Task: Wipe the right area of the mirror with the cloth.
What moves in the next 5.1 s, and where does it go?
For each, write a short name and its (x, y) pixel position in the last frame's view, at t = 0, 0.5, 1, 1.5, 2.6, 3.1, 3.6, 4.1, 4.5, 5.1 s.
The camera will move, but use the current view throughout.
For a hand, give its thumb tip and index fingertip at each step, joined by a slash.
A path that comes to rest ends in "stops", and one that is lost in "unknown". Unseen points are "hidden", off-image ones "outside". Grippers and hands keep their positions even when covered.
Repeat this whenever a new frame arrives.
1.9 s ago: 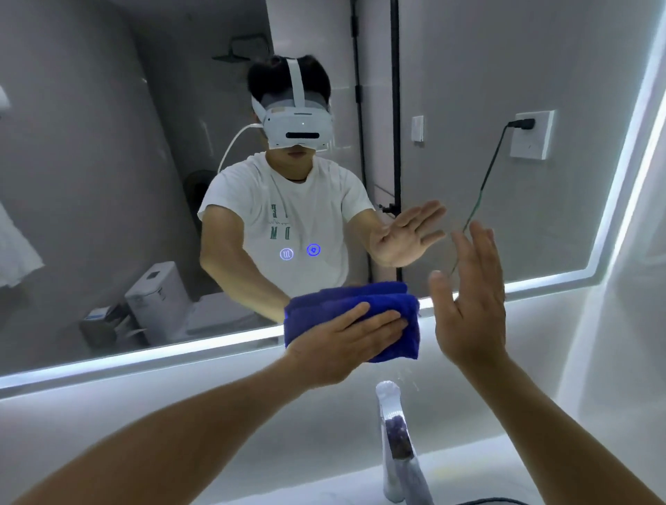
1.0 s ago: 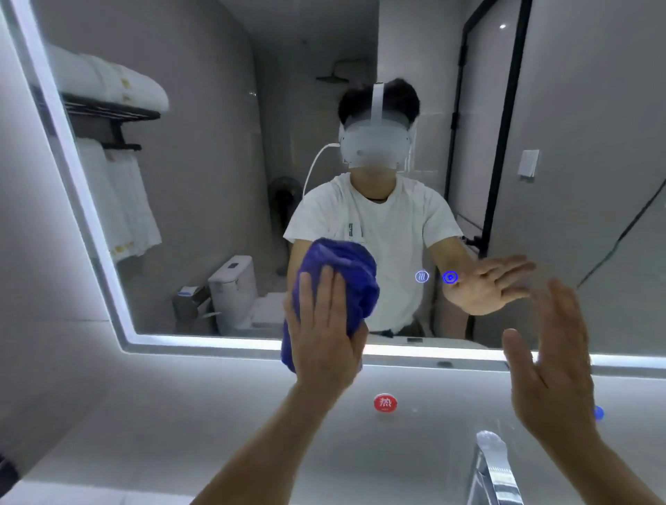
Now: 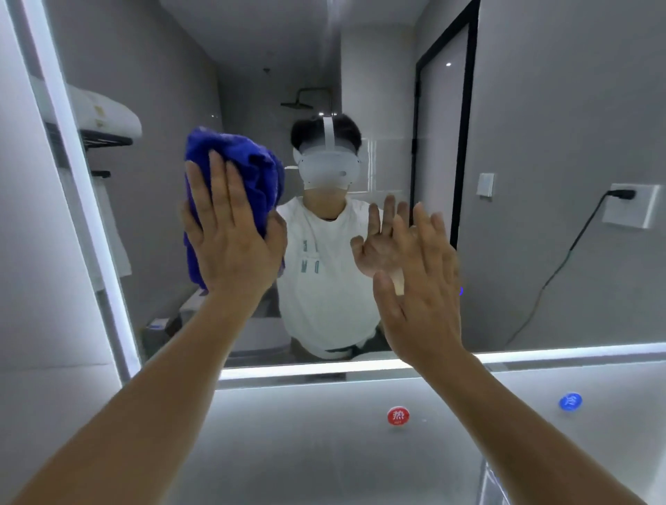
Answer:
blue cloth: (231, 203) (283, 339) (267, 151) (315, 131) outside outside outside outside outside outside
left hand: (269, 207)/(222, 159) (277, 348)/(321, 331) (307, 164)/(262, 96) (338, 173)/(359, 107) outside outside outside outside outside outside
right hand: (386, 265)/(401, 211) (362, 298)/(377, 245) (397, 220)/(419, 162) (407, 158)/(427, 95) outside outside outside outside outside outside

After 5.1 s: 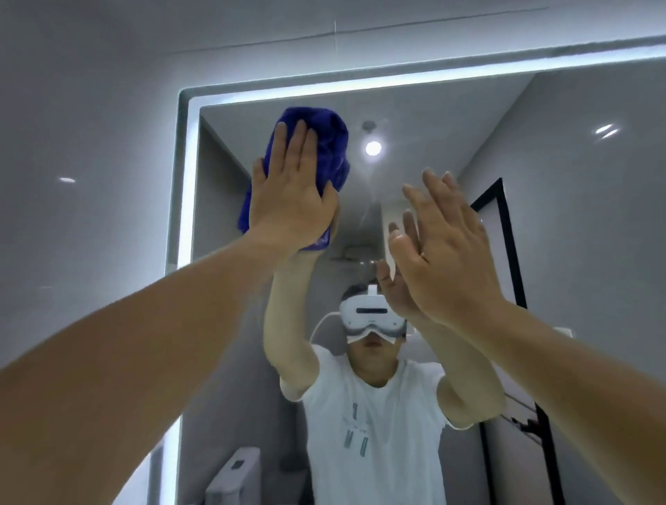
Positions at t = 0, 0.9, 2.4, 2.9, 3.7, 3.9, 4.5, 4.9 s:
blue cloth: (298, 175) (273, 196) (301, 499) (271, 477) outside outside outside (205, 303)
left hand: (325, 180)/(305, 137) (302, 200)/(286, 155) outside/(336, 476) (299, 503)/(308, 448) outside outside outside (227, 323)/(236, 271)
right hand: (399, 230)/(406, 184) (404, 324)/(406, 265) (385, 452)/(397, 385) (405, 494)/(409, 416) outside/(378, 467) outside/(345, 471) outside/(331, 455) (335, 485)/(349, 405)

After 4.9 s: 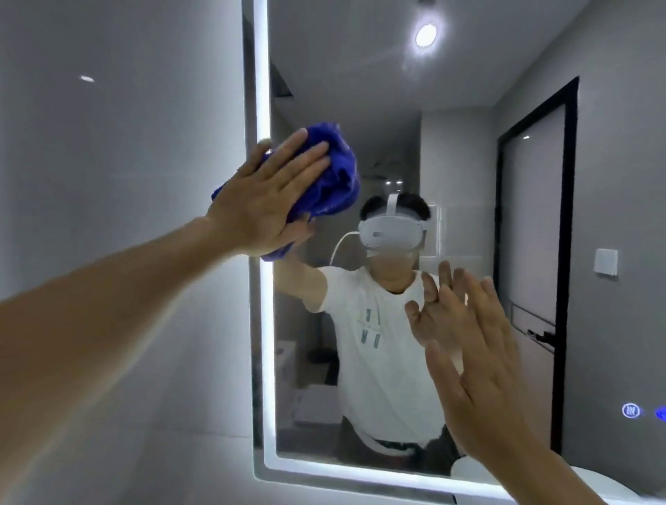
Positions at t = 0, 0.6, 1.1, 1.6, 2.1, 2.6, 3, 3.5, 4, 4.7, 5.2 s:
blue cloth: (293, 187) (320, 228) (298, 148) (307, 190) (285, 133) (272, 15) outside (323, 115) outside (387, 95) outside
left hand: (315, 208)/(323, 155) (331, 256)/(357, 217) (327, 158)/(304, 104) (332, 218)/(339, 165) (313, 137)/(288, 81) (288, 6)/outside outside (346, 134)/(358, 79) outside (414, 122)/(422, 54) outside
right hand: (436, 337)/(446, 280) (410, 313)/(427, 252) (406, 256)/(427, 198) (420, 218)/(433, 165) (385, 127)/(403, 72) (347, 62)/(364, 3) (377, 66)/(391, 11) (444, 77)/(468, 16) (493, 75)/(508, 17) (560, 88)/(579, 25) (612, 102)/(620, 51)

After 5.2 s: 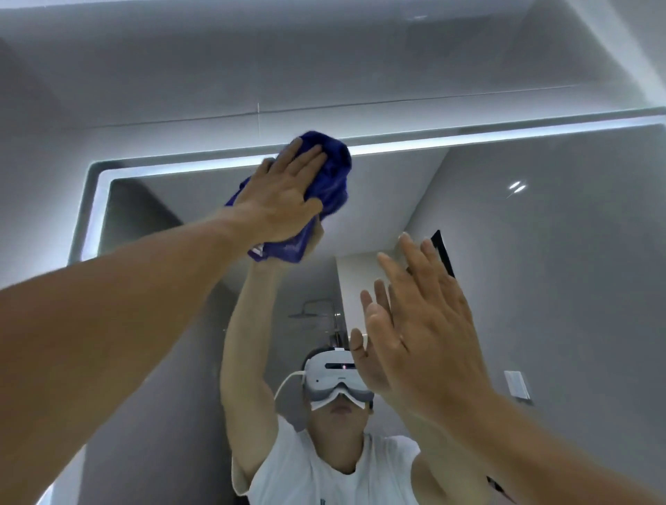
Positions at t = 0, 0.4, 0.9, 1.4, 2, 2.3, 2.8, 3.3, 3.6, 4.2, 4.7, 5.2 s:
blue cloth: (295, 195) (301, 350) (295, 175) (356, 333) (287, 278) (405, 220) outside (217, 325) (223, 464) (74, 461) outside outside
left hand: (313, 200)/(321, 155) (331, 395)/(348, 335) (315, 168)/(305, 132) (374, 380)/(402, 321) (322, 278)/(291, 231) (443, 220)/(429, 179) outside (253, 330)/(226, 274) (268, 503)/(262, 417) (118, 489)/(128, 413) outside outside
right hand: (377, 301)/(381, 257) (408, 296)/(410, 240) (423, 287)/(420, 239) (480, 319)/(477, 263) (498, 358)/(485, 300) (567, 355)/(541, 294) (546, 370)/(527, 303) (408, 380)/(408, 312) (309, 391)/(325, 320) (228, 489)/(250, 409) outside/(234, 488) outside

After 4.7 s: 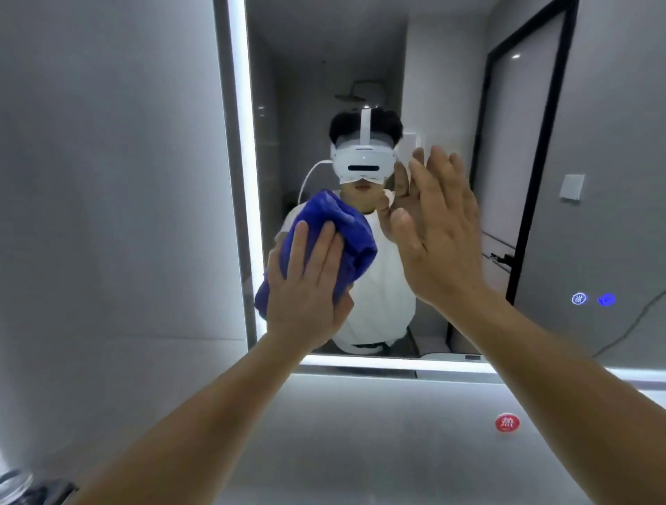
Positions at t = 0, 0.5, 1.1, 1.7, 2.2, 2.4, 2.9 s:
blue cloth: (315, 256) (322, 372) (319, 496) outside outside stops
left hand: (347, 274)/(337, 228) (312, 393)/(357, 366) outside/(327, 448) outside outside outside outside
right hand: (403, 208)/(417, 157) (441, 291)/(452, 235) (392, 492)/(404, 470) outside outside outside outside

